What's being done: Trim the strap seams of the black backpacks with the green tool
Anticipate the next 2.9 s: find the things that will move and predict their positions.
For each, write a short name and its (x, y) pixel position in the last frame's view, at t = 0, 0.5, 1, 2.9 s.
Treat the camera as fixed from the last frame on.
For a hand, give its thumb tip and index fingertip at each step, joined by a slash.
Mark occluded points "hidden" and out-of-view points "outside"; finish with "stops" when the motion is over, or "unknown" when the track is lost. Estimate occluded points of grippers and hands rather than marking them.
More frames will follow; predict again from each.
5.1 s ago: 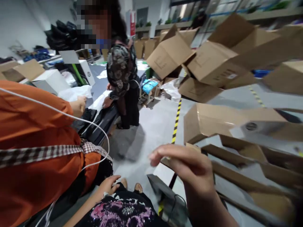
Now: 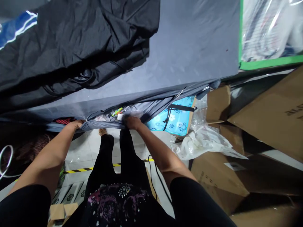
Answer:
grey-blue table cover cloth: (111, 117) (106, 122) (101, 128) (102, 148)

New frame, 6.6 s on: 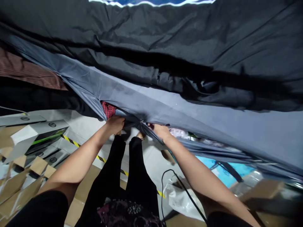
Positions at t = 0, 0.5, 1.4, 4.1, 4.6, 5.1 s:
grey-blue table cover cloth: (140, 119) (147, 117) (156, 109) (109, 106) (120, 107) (121, 107)
left hand: (181, 119)/(180, 122) (182, 119)/(183, 119) (187, 114)/(188, 106) (165, 125)/(165, 124) stops
right hand: (209, 128)/(210, 126) (219, 139)/(215, 130) (217, 143)/(217, 129) (155, 103)/(158, 100) (174, 112)/(171, 109) (173, 113)/(172, 111)

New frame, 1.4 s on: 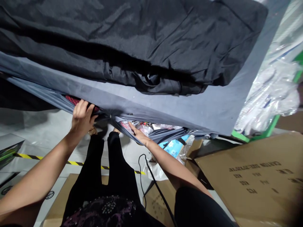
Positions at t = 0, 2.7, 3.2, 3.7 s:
grey-blue table cover cloth: (114, 113) (30, 121) (55, 119) (57, 120)
left hand: (153, 113)/(153, 104) (131, 129)/(131, 128) stops
right hand: (188, 134)/(187, 121) (111, 106)/(115, 102) (141, 112)/(137, 110) (140, 114)/(139, 112)

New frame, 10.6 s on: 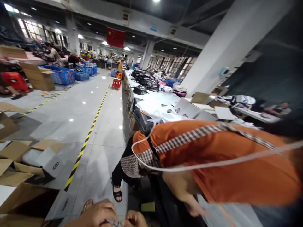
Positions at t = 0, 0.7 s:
thin-framed eyeglasses: (115, 223) (128, 111)
left hand: outside/(176, 223) (158, 107)/(158, 108)
right hand: (174, 212)/(181, 212) (164, 109)/(164, 108)

